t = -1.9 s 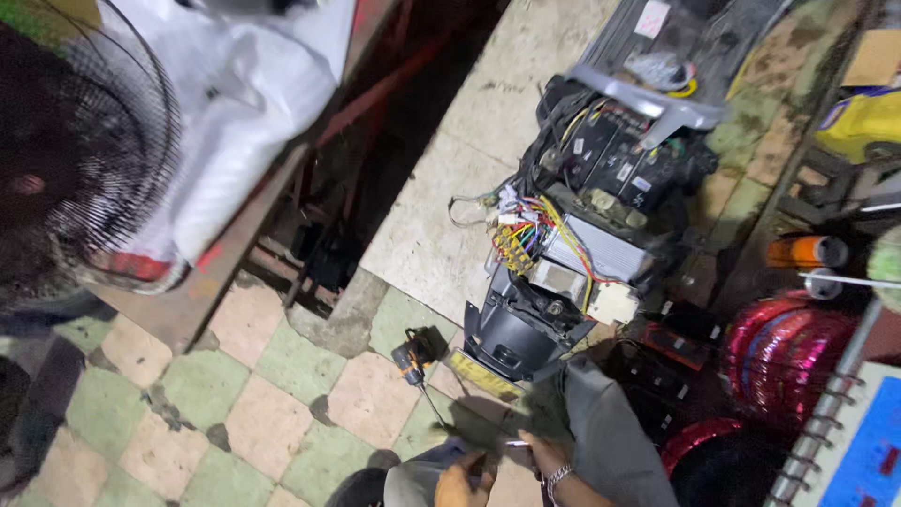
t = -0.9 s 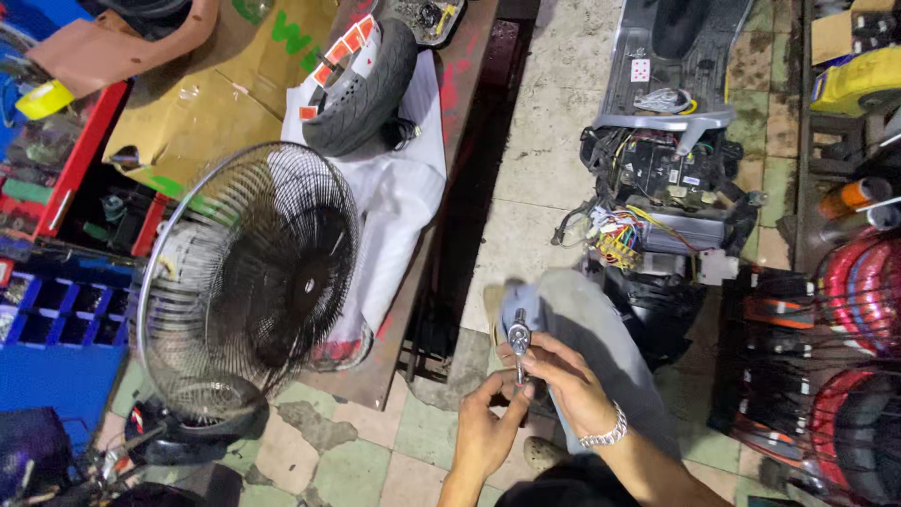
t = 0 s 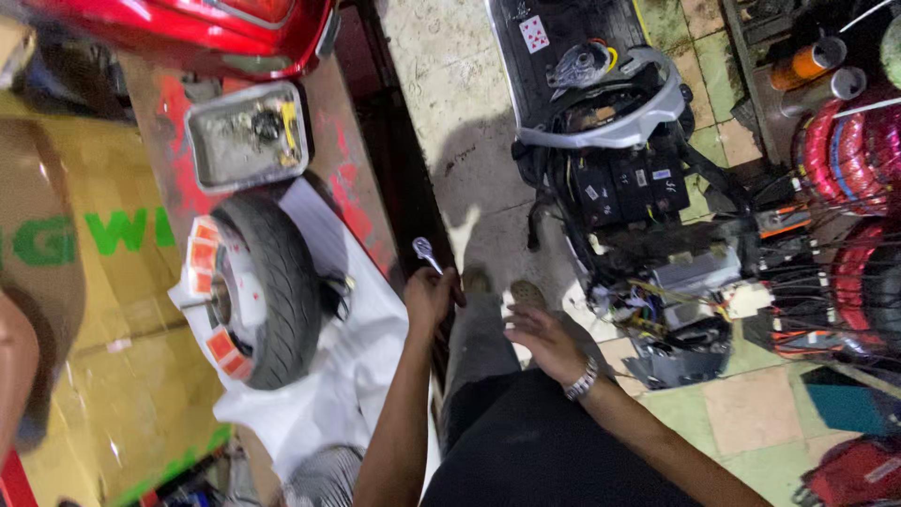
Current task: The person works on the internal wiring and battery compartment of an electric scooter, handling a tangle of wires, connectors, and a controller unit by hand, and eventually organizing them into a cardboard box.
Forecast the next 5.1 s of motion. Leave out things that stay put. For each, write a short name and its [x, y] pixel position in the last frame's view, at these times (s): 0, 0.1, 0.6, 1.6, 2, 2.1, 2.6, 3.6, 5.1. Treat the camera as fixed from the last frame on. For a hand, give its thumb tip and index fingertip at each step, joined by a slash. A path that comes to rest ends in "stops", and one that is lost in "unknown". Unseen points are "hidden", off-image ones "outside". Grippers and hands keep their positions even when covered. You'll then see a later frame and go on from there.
chrome ratchet wrench: [431, 261] [403, 232] [344, 208] [368, 230] stops
white circuit breaker with wires: [746, 299] [746, 299] [746, 299] [742, 297] [668, 276] [661, 243] [634, 215] [662, 211] [662, 211]
yellow terminal block with colored wires: [641, 321] [641, 321] [641, 321] [641, 321] [641, 321] [641, 321] [641, 321] [646, 316] [660, 306]
left hand: [449, 272]/[441, 283] [423, 239]/[410, 249] [393, 221]/[383, 216] [598, 304]/[596, 297] [612, 309]/[614, 298] [621, 305]/[626, 291] [655, 240]/[634, 248] [578, 305]/[575, 296] [630, 319]/[623, 321]
right hand: [508, 333]/[510, 306] [505, 321]/[505, 303] [519, 287]/[522, 277] [733, 312]/[714, 310] [667, 316]/[658, 306] [659, 282]/[662, 272] [625, 350]/[629, 349] [636, 342]/[641, 335] [651, 313]/[653, 314]

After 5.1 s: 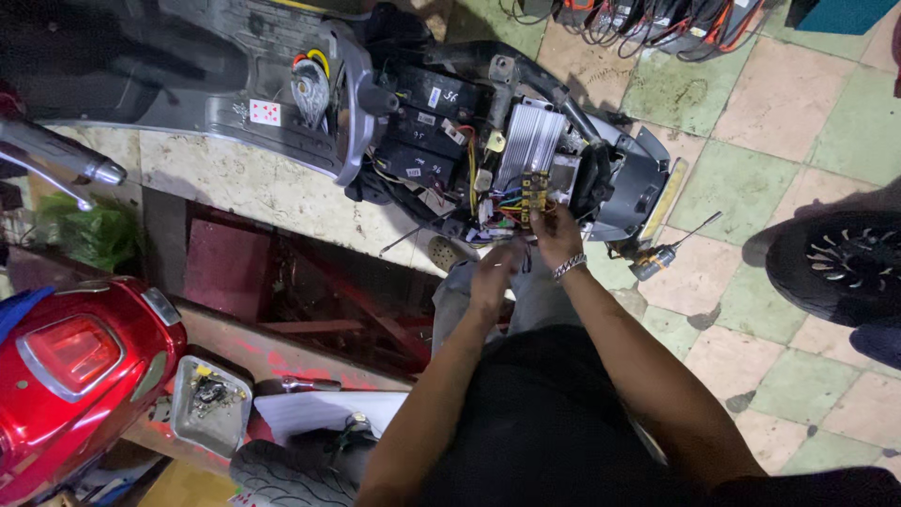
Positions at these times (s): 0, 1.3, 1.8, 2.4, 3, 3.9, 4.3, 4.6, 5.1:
yellow terminal block with colored wires: [534, 197] [546, 209] [541, 216] [541, 216] [541, 216] [541, 216] hidden hidden hidden
curved silver plastic trim panel: [359, 101] [359, 101] [359, 101] [353, 69] [326, 64] [268, 49] [256, 85] stops
blue cloth: [20, 310] [20, 310] [20, 310] [20, 310] [20, 310] [20, 310] [20, 310] [20, 310] outside
left hand: [509, 252]/[513, 252] [486, 257]/[488, 262] [383, 265]/[392, 258] [332, 165]/[336, 171] [301, 174]/[311, 176] [258, 210]/[270, 205] [203, 252]/[207, 247] [72, 335]/[68, 333] outside
right hand: [531, 214]/[540, 205] [548, 217]/[576, 212] [425, 196]/[431, 175] [361, 119]/[399, 107] [339, 121]/[371, 113] [303, 114]/[318, 106] [231, 236]/[234, 235] [152, 286]/[158, 280] [59, 343]/[67, 332]

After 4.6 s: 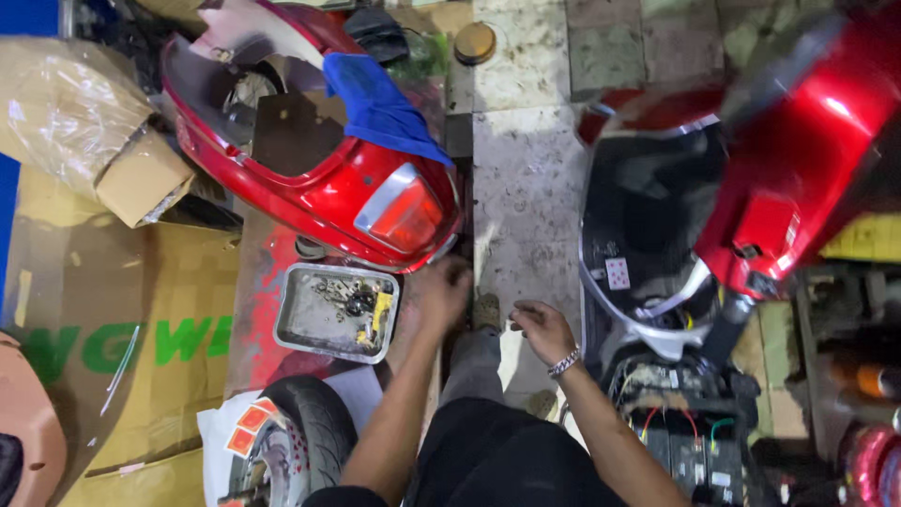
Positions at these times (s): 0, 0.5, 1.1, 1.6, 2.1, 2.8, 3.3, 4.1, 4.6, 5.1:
blue cloth: [380, 110] [381, 107] [351, 347] [352, 349] [352, 349] [345, 330] [309, 345] stops
red scooter rear body shell with taillight: [310, 155] [310, 155] [310, 155] [335, 175] [321, 163] [386, 199] stops
left hand: [465, 273]/[459, 260] [346, 110]/[336, 99] [288, 294]/[275, 293] [286, 168]/[228, 172] [287, 158]/[238, 142] [343, 328]/[342, 332] [212, 405]/[221, 419] [392, 342]/[384, 332] [377, 342]/[356, 341] [371, 344]/[361, 344]
right hand: [516, 317]/[514, 308] [436, 240]/[439, 232] [335, 278]/[339, 261] [355, 140]/[387, 97] [374, 156]/[392, 110] [465, 352]/[463, 340] [453, 390]/[449, 377] [443, 341]/[442, 333] [445, 335]/[444, 329] [438, 338]/[437, 331]

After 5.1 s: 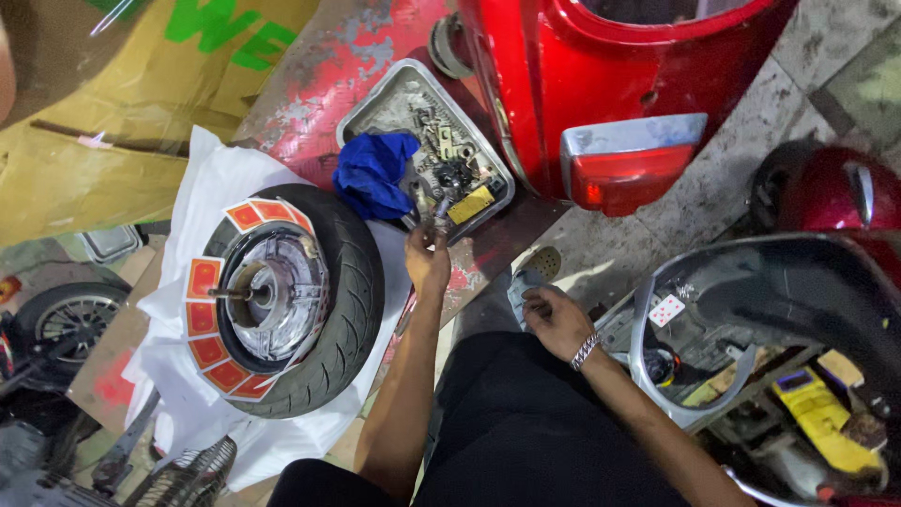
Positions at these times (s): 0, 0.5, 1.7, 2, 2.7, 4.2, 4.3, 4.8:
electric fan with wire cage: [190, 476] [190, 476] outside outside outside hidden hidden hidden
left hand: [442, 236]/[429, 222] [426, 369]/[428, 357] [104, 477]/[107, 458] [186, 469]/[190, 454] [340, 399]/[368, 382] [567, 434]/[564, 435] [570, 408]/[564, 410] [591, 385]/[591, 381]
right hand: [526, 314]/[526, 298] [464, 363]/[459, 344] [331, 459]/[330, 440] [333, 450]/[332, 431] [391, 382]/[391, 366] [528, 463]/[528, 454] [531, 457]/[528, 452] [548, 428]/[551, 427]

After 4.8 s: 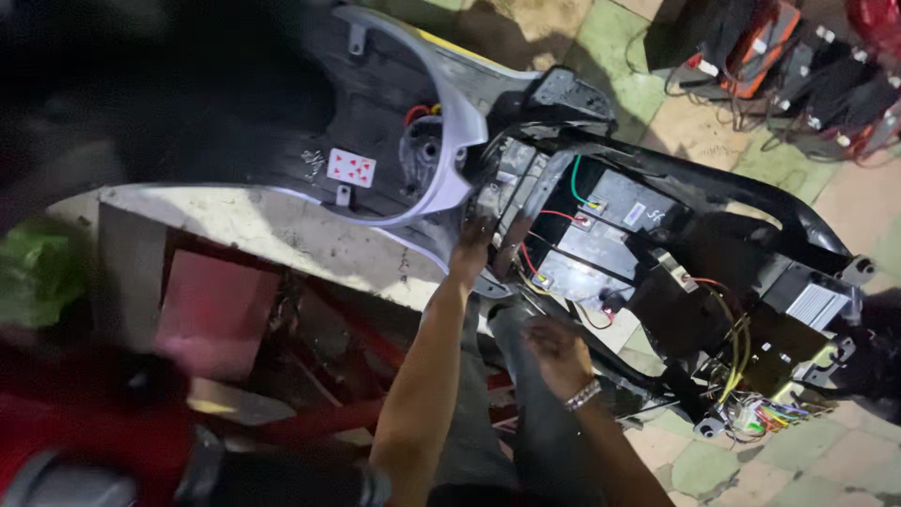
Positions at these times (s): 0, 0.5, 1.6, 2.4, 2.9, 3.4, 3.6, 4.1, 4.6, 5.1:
left hand: [491, 229]/[491, 221] [471, 240]/[478, 220] [479, 256]/[486, 250] [475, 266]/[476, 253] [486, 282]/[488, 277] [484, 279]/[482, 274] [479, 271]/[479, 267] [485, 273]/[486, 269] [486, 274]/[493, 262] [486, 274]/[483, 270]
right hand: [530, 342]/[534, 326] [539, 331]/[540, 319] [501, 333]/[502, 323] [498, 329]/[499, 320] [494, 329]/[494, 319] [495, 330]/[495, 320] [511, 309]/[512, 297] [512, 308]/[516, 296] [507, 306]/[510, 283] [504, 309]/[514, 270]

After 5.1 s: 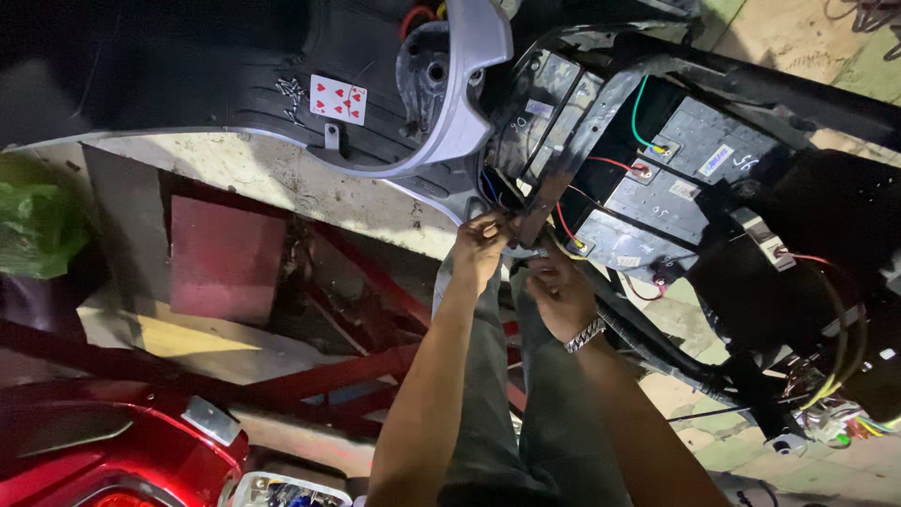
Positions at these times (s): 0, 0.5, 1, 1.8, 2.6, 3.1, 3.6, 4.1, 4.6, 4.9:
scissors with red and yellow handles: [422, 17] [422, 17] [422, 17] [422, 17] [438, 113] [447, 166] [410, 194] [387, 169] [361, 177] [400, 280]
round metal drum brake plate: [425, 75] [425, 75] [425, 75] [425, 75] [425, 75] [425, 75] [425, 75] [425, 75] [393, 124] [405, 130]
left hand: [509, 229]/[505, 225] [502, 227]/[500, 218] [509, 263]/[511, 252] [444, 314]/[454, 310] [454, 154]/[454, 156] [399, 181]/[390, 198] [395, 201]/[384, 213] [368, 185]/[356, 195] [347, 185]/[333, 201] [345, 285]/[319, 298]
right hand: [530, 279]/[544, 231] [533, 279]/[545, 232] [525, 311]/[533, 284] [487, 331]/[488, 315] [468, 340]/[476, 323] [447, 351]/[451, 328] [445, 362]/[453, 341] [434, 311]/[453, 282] [434, 222]/[426, 182] [432, 236]/[433, 189]

